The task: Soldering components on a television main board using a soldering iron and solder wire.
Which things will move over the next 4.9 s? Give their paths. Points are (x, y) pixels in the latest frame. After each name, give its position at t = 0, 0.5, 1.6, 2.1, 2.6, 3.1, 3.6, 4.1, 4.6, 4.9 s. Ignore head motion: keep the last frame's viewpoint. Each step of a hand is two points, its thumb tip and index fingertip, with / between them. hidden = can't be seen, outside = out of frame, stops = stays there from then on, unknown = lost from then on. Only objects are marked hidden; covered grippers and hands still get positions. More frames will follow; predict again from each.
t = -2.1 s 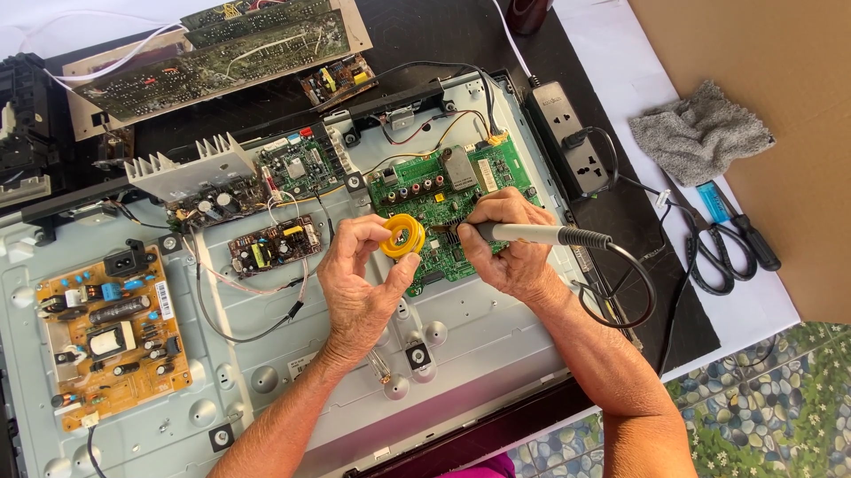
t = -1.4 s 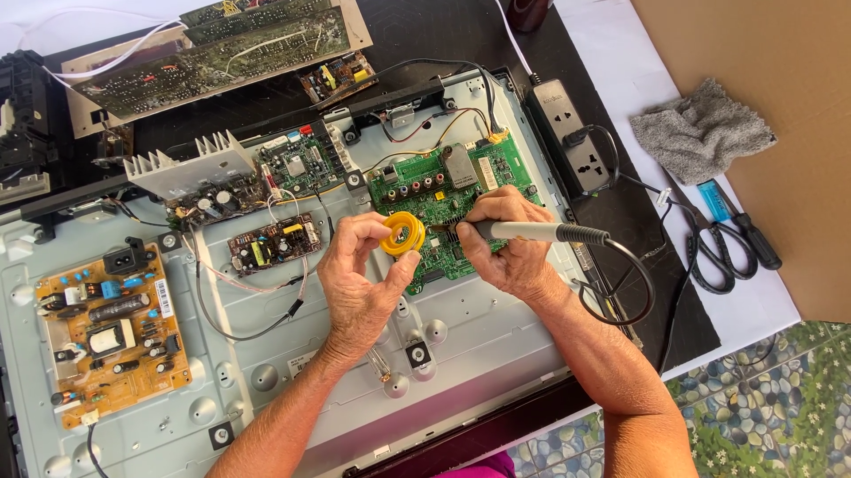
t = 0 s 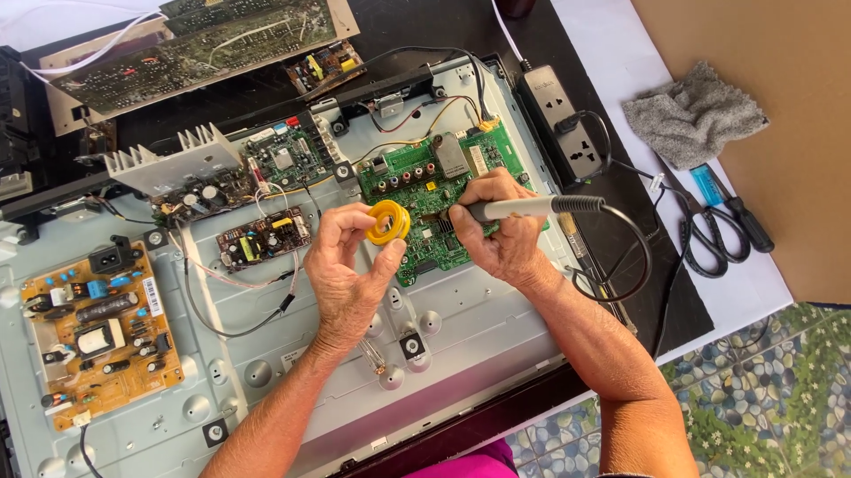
grey soldering iron: (512, 208) (521, 172) hidden hidden hidden hidden (515, 90) (517, 143) stops
right hand: (452, 203)/(460, 203) (464, 180)/(472, 183) unknown

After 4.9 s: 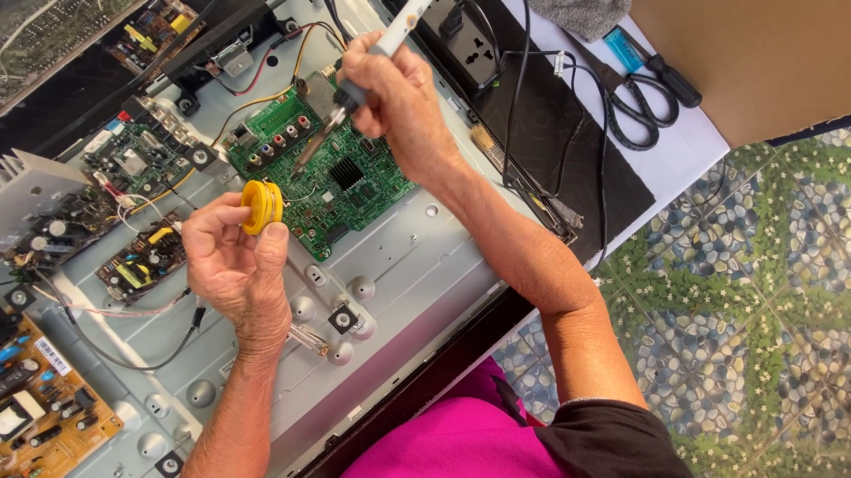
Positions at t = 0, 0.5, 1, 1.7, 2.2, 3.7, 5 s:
yellow solder wire spool: (262, 207) (258, 202) (243, 210) (255, 206) (255, 206) (235, 211) (239, 213)
grey soldering iron: (376, 57) (398, 80) (407, 137) (398, 165) (392, 164) (378, 183) (434, 111)
left hand: (278, 227)/(244, 217) (273, 223)/(238, 211) (267, 219)/(221, 212) (279, 217)/(227, 208) (278, 216)/(228, 207) (258, 217)/(204, 212) (260, 227)/(206, 215)
right hand: (350, 61)/(353, 72) (345, 99)/(350, 93) (336, 162)/(339, 148) (328, 177)/(335, 168) (323, 176)/(329, 167) (306, 198)/(309, 181) (375, 138)/(375, 125)

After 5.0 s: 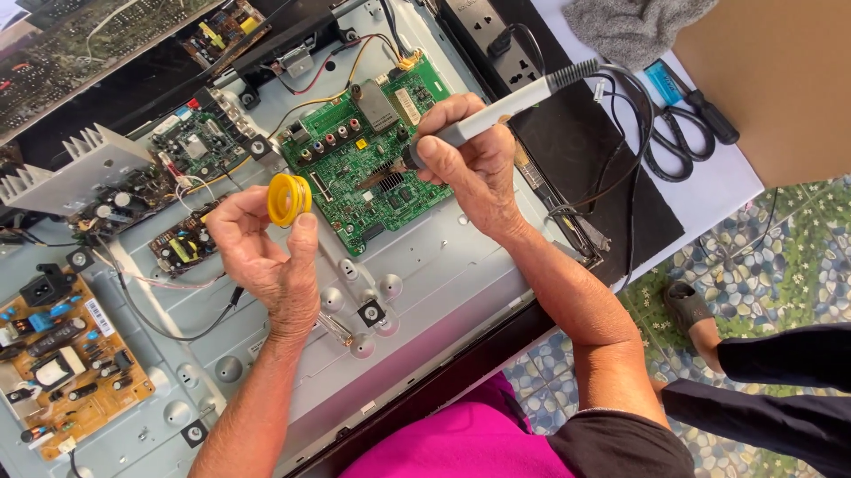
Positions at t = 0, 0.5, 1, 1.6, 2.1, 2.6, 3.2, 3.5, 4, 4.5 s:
grey soldering iron: (481, 122) (467, 139) (467, 137) (433, 117) (464, 111) (460, 122) (433, 148) (431, 146) (428, 147) (426, 154)
right hand: (424, 142)/(424, 131) (413, 157)/(416, 142) (411, 153)/(421, 136) (404, 118)/(418, 94) (416, 115)/(425, 102) (399, 132)/(408, 113) (371, 165)/(377, 145) (370, 163)/(375, 143) (368, 164)/(374, 146) (367, 170)/(370, 151)

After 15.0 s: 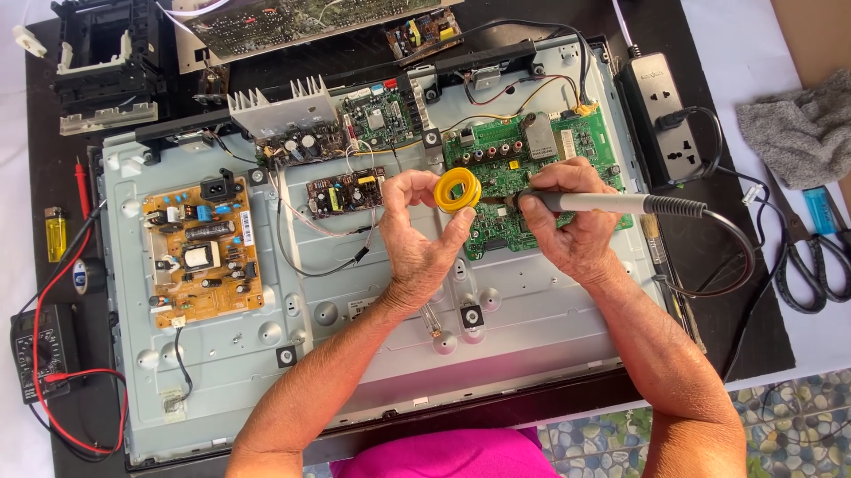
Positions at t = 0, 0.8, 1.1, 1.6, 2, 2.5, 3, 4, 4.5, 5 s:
yellow solder wire spool: (457, 191) (455, 187) (457, 190) (452, 190) (482, 211) (488, 217) (497, 228) (479, 207) (480, 204) (484, 228)
grey soldering iron: (592, 203) (594, 202) (586, 204) (591, 205) (597, 206) (588, 241) (582, 238) (579, 239) (572, 247) (567, 258)
left hand: (471, 207)/(430, 181) (469, 203)/(430, 179) (468, 209)/(433, 179) (461, 208)/(433, 180) (486, 236)/(476, 216) (489, 240)/(479, 220) (498, 253)/(488, 230) (476, 224)/(479, 210) (464, 208)/(477, 228) (494, 245)/(487, 249)
right hand: (527, 194)/(537, 184) (526, 189)/(538, 175) (520, 192)/(531, 179) (524, 191)/(534, 181) (529, 196)/(534, 197) (506, 216)/(508, 202) (500, 204)/(511, 206) (505, 194)/(514, 211) (504, 199)/(507, 215) (502, 207)/(501, 225)

